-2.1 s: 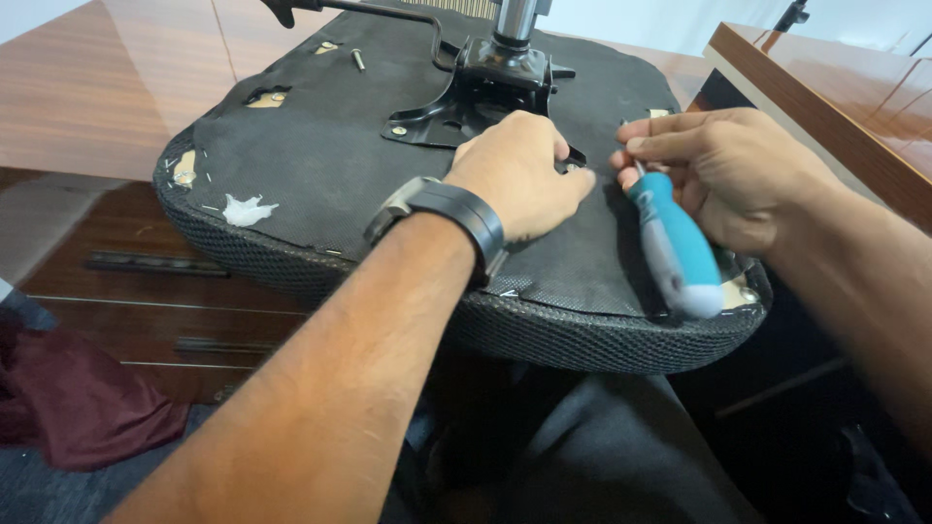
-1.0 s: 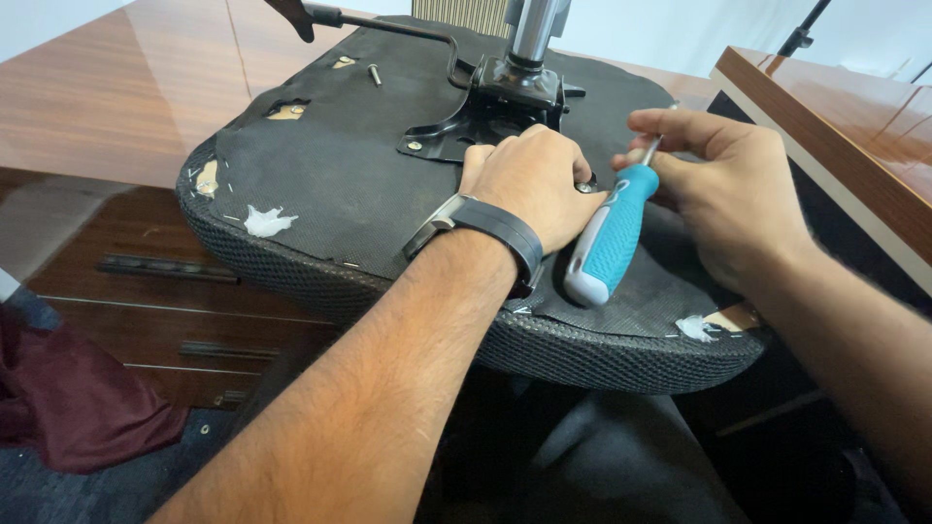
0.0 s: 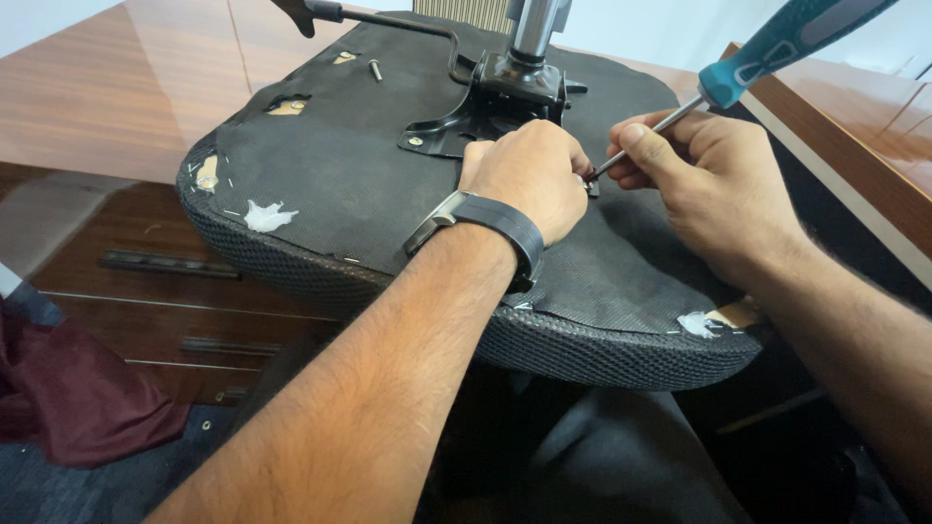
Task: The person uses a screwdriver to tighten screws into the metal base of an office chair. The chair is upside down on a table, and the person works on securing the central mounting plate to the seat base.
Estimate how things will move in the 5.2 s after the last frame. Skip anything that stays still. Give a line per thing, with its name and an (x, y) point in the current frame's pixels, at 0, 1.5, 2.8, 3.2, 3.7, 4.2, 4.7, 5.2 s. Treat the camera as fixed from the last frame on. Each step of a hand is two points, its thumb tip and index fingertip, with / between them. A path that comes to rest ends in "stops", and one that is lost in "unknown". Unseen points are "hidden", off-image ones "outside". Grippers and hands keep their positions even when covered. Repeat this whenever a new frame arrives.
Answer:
teal-handled screwdriver: (721, 84) (715, 81) (664, 61) (688, 62) (685, 71) (682, 64) stops
left hand: (574, 181)/(584, 181) (571, 179)/(580, 188) (596, 181)/(588, 178) (597, 183)/(588, 179) (597, 184)/(580, 185) (586, 188)/(584, 176) (605, 192)/(583, 184) (594, 185)/(582, 191)
right hand: (632, 132)/(619, 141) (641, 119)/(627, 127) (627, 122)/(611, 108) (649, 116)/(639, 116) (652, 109)/(627, 118) (653, 104)/(648, 108) (661, 107)/(638, 108) (645, 114)/(633, 105)

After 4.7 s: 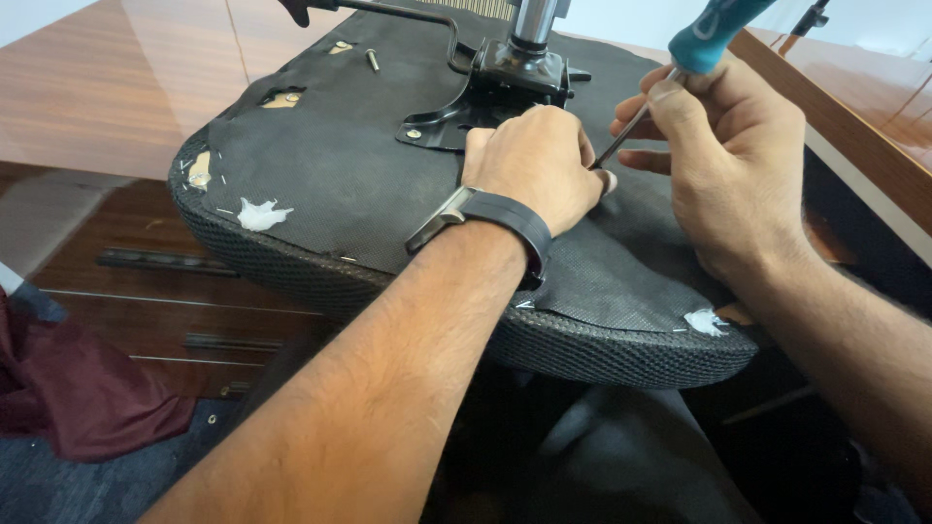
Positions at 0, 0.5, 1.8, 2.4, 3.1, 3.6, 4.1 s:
teal-handled screwdriver: (695, 51) (696, 45) (703, 51) (697, 38) (702, 40) (701, 47) (714, 41)
left hand: (609, 180)/(587, 173) (598, 173)/(586, 180) (605, 176)/(583, 142) (603, 176)/(588, 168) (608, 173)/(582, 148) (606, 177)/(579, 175) (597, 181)/(591, 169)
right hand: (669, 91)/(644, 93) (651, 99)/(639, 90) (650, 97)/(640, 88) (670, 93)/(640, 88) (664, 85)/(661, 94) (660, 83)/(641, 89) (673, 80)/(641, 77)

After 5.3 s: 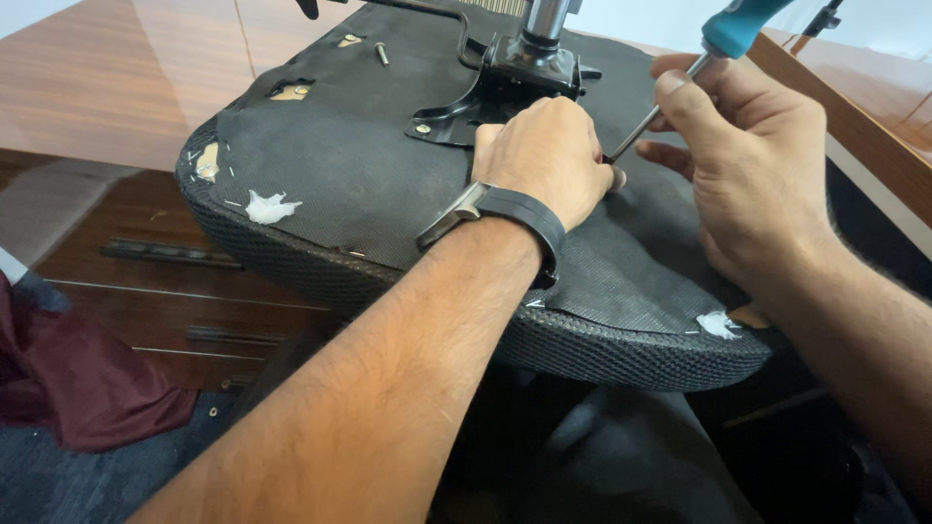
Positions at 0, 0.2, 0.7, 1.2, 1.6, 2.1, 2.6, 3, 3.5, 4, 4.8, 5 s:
teal-handled screwdriver: (727, 35) (714, 31) (720, 33) (720, 30) (707, 31) (713, 36) (712, 29) (715, 31) (729, 34) (728, 37) (725, 28) (722, 28)
left hand: (617, 178)/(596, 174) (616, 183)/(593, 177) (612, 178)/(596, 180) (612, 177)/(588, 186) (614, 176)/(599, 174) (626, 176)/(595, 156) (608, 185)/(600, 167) (623, 178)/(595, 175) (619, 177)/(595, 173) (610, 179)/(600, 168) (624, 181)/(587, 168) (606, 180)/(598, 170)
right hand: (676, 95)/(657, 91) (670, 83)/(672, 80) (678, 84)/(661, 85) (692, 81)/(661, 83) (684, 83)/(656, 88) (672, 78)/(659, 78) (686, 76)/(661, 92) (686, 81)/(658, 81) (684, 77)/(653, 78) (681, 83)/(654, 71) (691, 85)/(658, 76) (691, 86)/(668, 65)

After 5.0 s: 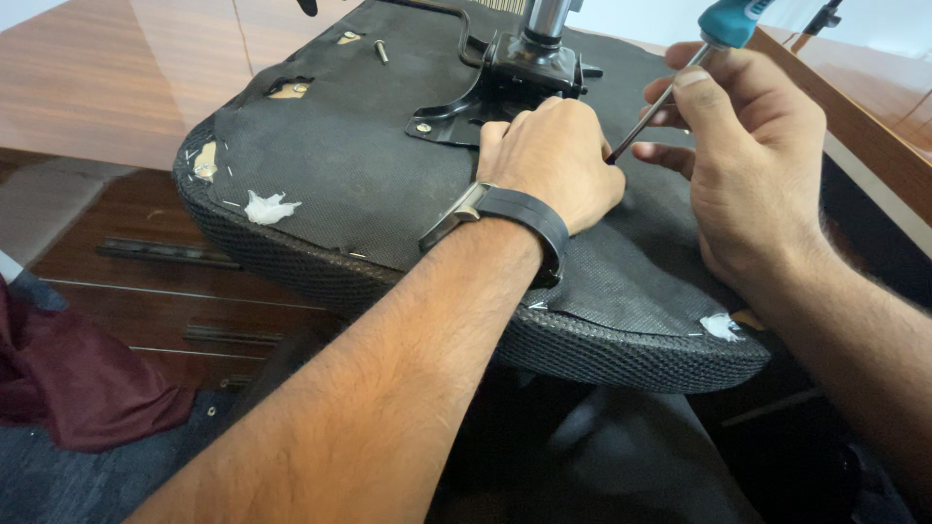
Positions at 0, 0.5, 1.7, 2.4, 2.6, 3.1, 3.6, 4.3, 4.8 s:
teal-handled screwdriver: (724, 25) (723, 29) (728, 22) (729, 24) (727, 26) (732, 21) (743, 26) (755, 39) (748, 41)
left hand: (607, 178)/(598, 168) (608, 183)/(599, 180) (619, 174)/(595, 170) (623, 179)/(584, 157) (625, 178)/(585, 155) (623, 173)/(596, 158) (619, 176)/(604, 169) (615, 172)/(597, 175) (608, 173)/(603, 166)
right hand: (692, 83)/(669, 62) (691, 78)/(671, 78) (702, 64)/(658, 69) (694, 83)/(684, 73) (689, 77)/(675, 70) (699, 76)/(673, 64) (684, 82)/(660, 68) (690, 79)/(659, 69) (682, 85)/(664, 63)

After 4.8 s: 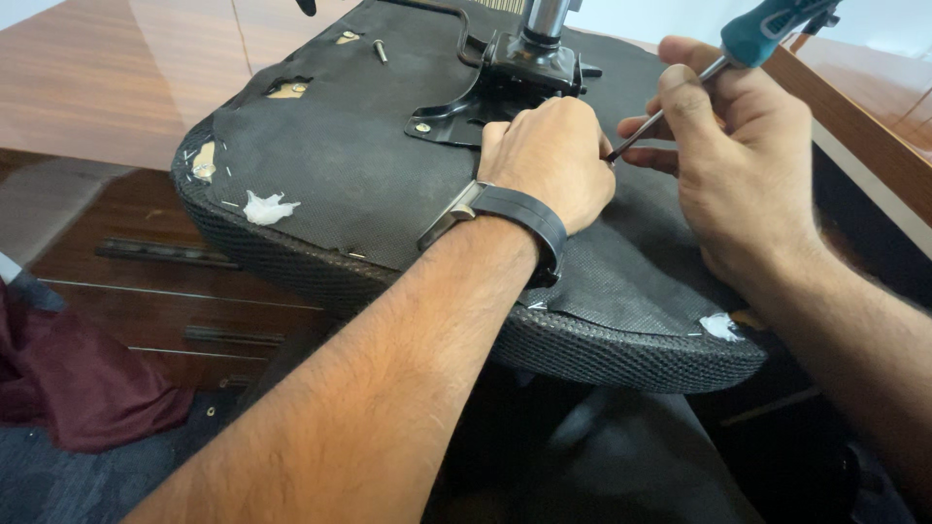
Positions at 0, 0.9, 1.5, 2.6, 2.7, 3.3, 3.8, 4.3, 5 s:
teal-handled screwdriver: (747, 41) (738, 22) (741, 28) (740, 24) (741, 29) (760, 32) (807, 28) (720, 53) (681, 69)
small silver screw: (610, 159) (611, 164) (611, 160) (612, 159) (608, 161) (610, 161) (602, 125) hidden hidden
left hand: (607, 173)/(602, 166) (624, 177)/(601, 152) (607, 183)/(598, 175) (619, 175)/(596, 170) (620, 177)/(602, 149) (623, 179)/(597, 181) (616, 130)/(598, 122) (599, 103)/(579, 105) (608, 164)/(584, 146)
right hand: (681, 85)/(663, 63) (698, 76)/(679, 65) (687, 82)/(666, 70) (713, 68)/(686, 75) (717, 73)/(681, 74) (713, 65)/(689, 76) (748, 45)/(723, 52) (678, 89)/(662, 96) (648, 108)/(632, 118)

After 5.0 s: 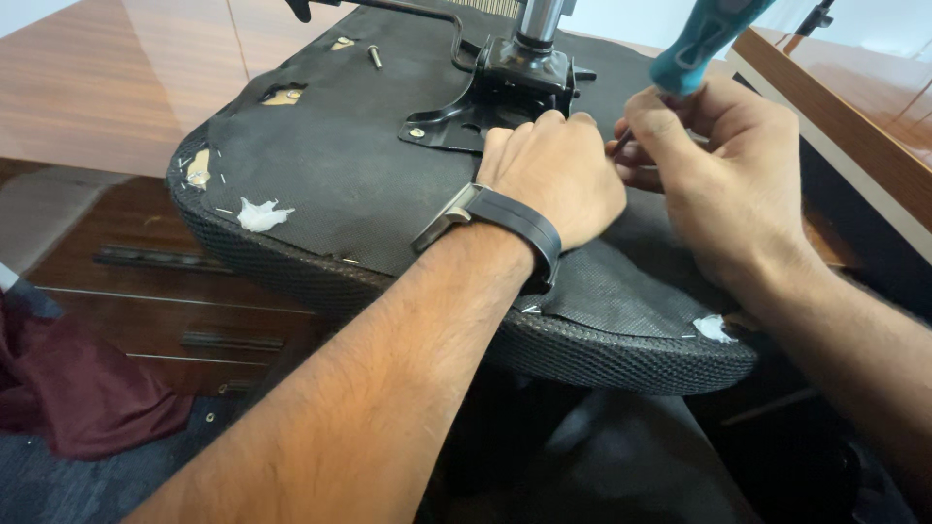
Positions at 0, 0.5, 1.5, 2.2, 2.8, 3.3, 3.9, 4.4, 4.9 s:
teal-handled screwdriver: (676, 73) (669, 57) (691, 58) (677, 53) (681, 71) (684, 55) (670, 63) (664, 65) (689, 54)
left hand: (604, 168)/(580, 150) (604, 172)/(593, 170) stops
right hand: (643, 112)/(628, 122) (642, 103)/(624, 103) (657, 101)/(645, 107) (656, 105)/(647, 106) (647, 111)/(639, 107) (657, 103)/(647, 97) (642, 116)/(634, 110) (635, 121)/(626, 123) (659, 107)/(642, 93)

